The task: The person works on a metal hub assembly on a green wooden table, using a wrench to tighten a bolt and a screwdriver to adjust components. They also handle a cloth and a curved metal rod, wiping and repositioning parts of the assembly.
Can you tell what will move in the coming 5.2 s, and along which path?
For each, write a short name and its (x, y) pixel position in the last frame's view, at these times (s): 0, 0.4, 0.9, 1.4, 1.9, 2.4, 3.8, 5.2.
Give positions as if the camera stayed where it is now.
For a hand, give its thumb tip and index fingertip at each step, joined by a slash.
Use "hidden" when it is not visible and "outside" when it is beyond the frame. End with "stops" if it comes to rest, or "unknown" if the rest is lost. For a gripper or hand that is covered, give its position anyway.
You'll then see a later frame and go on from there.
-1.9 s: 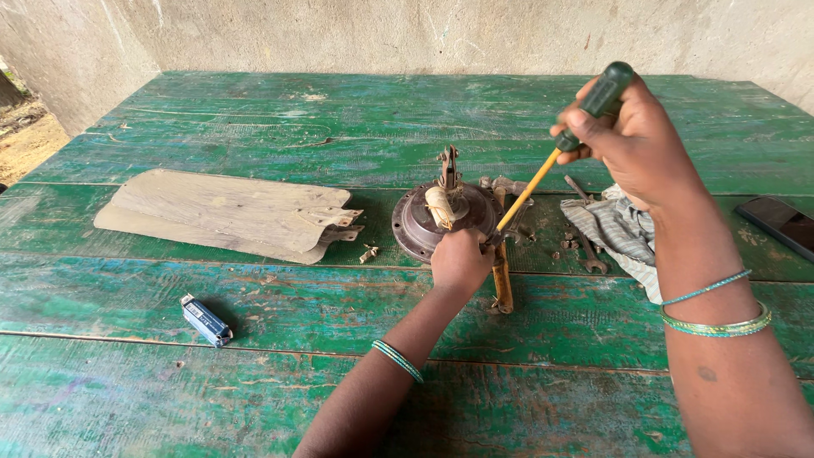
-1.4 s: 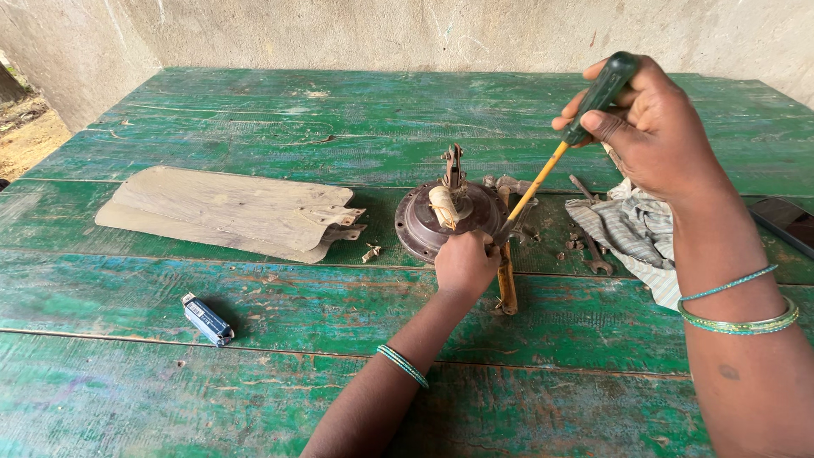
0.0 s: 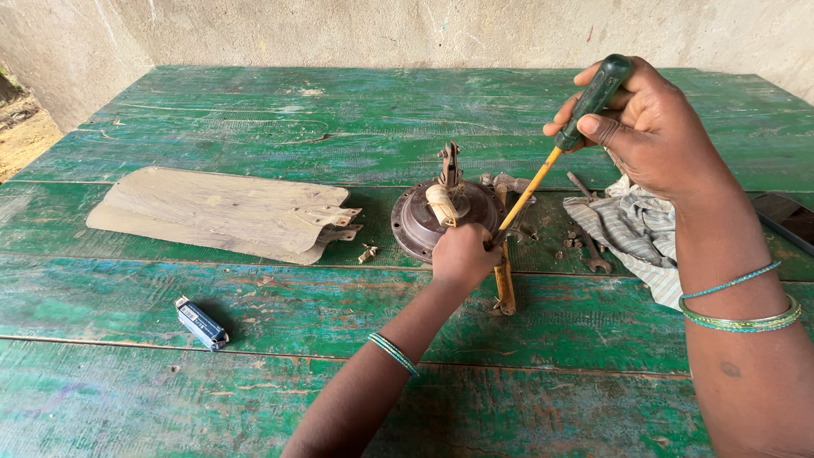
green-handled screwdriver with yellow shaft: (560, 148) (564, 145) (565, 130) (547, 127) (537, 127) (532, 128) (527, 126) (536, 127)
round metal ceiling fan motor hub: (446, 219) (449, 217) (450, 202) (442, 194) (439, 193) (440, 194) (438, 192) (442, 199)
left hand: (497, 253)/(486, 246) (497, 257)/(482, 249) (492, 236)/(477, 226) (481, 226)/(465, 219) (480, 222)/(469, 215) (481, 223)/(472, 217) (476, 206)/(479, 190) (418, 181)/(393, 204)
right hand: (582, 120)/(580, 86) (585, 120)/(585, 82) (586, 105)/(595, 75) (564, 106)/(572, 74) (555, 106)/(561, 79) (549, 104)/(550, 76) (525, 105)/(546, 76) (524, 102)/(538, 113)

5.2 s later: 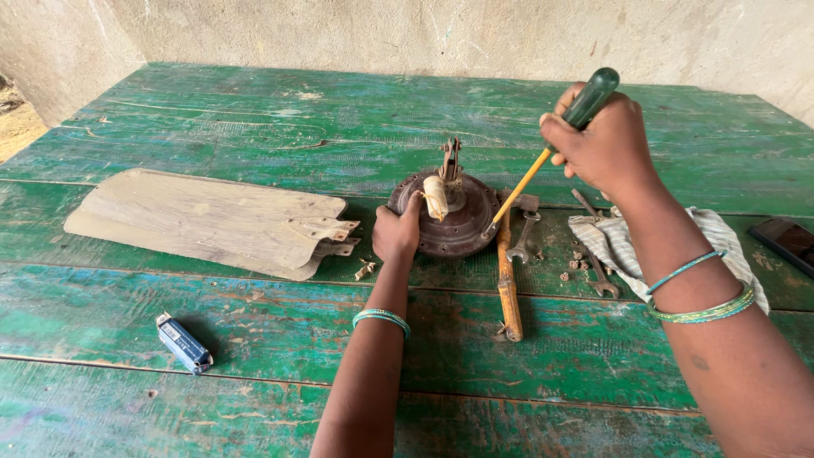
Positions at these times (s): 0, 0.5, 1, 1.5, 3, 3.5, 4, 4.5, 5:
green-handled screwdriver with yellow shaft: (553, 146) (531, 141) (540, 144) (533, 145) (538, 144) (542, 143) (581, 127) (534, 205) (515, 225)
left hand: (421, 195)/(394, 217) (418, 197)/(394, 213) (419, 200)/(395, 217) (420, 200)/(396, 219) (422, 200)/(397, 218) (423, 200)/(396, 218) (421, 199)/(395, 218) (412, 200)/(388, 208) (409, 196)/(386, 201)
right hand: (541, 120)/(555, 131) (534, 129)/(527, 122) (518, 118)/(551, 127) (536, 133)/(528, 120) (517, 148)/(540, 129) (508, 147)/(542, 151) (554, 118)/(570, 124) (502, 212)/(509, 209) (480, 239)/(490, 225)

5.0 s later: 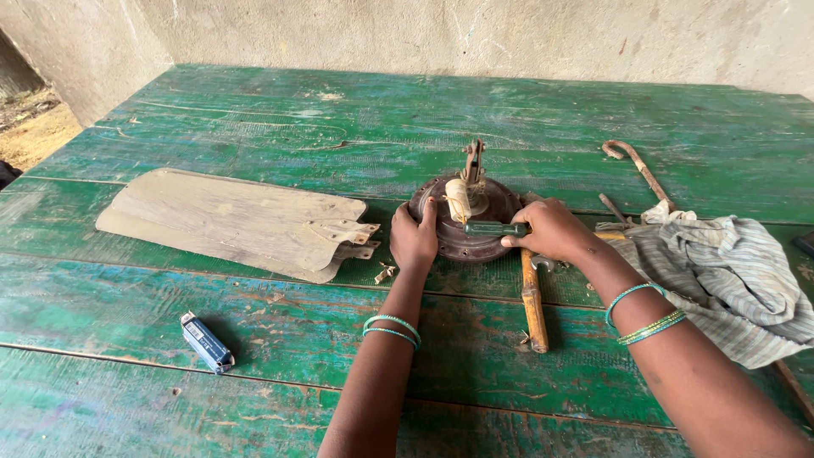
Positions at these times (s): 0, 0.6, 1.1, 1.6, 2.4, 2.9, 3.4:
green-handled screwdriver with yellow shaft: (541, 232) (540, 224) (568, 221) (567, 211) (570, 213) (564, 215) (562, 223)
round metal ceiling fan motor hub: (467, 216) (467, 216) (472, 215) (477, 215) (485, 213) (482, 218) (481, 222)
left hand: (431, 200)/(407, 204) (432, 198)/(407, 201) (435, 199)/(415, 190) (439, 197)/(425, 184) (449, 200)/(438, 172) (448, 199)/(431, 180) (445, 195)/(428, 188)
right hand: (503, 245)/(514, 230) (512, 232)/(518, 225) (551, 237)/(549, 223) (545, 224)/(550, 222) (551, 214)/(556, 217) (548, 218)/(555, 222) (545, 225)/(546, 227)

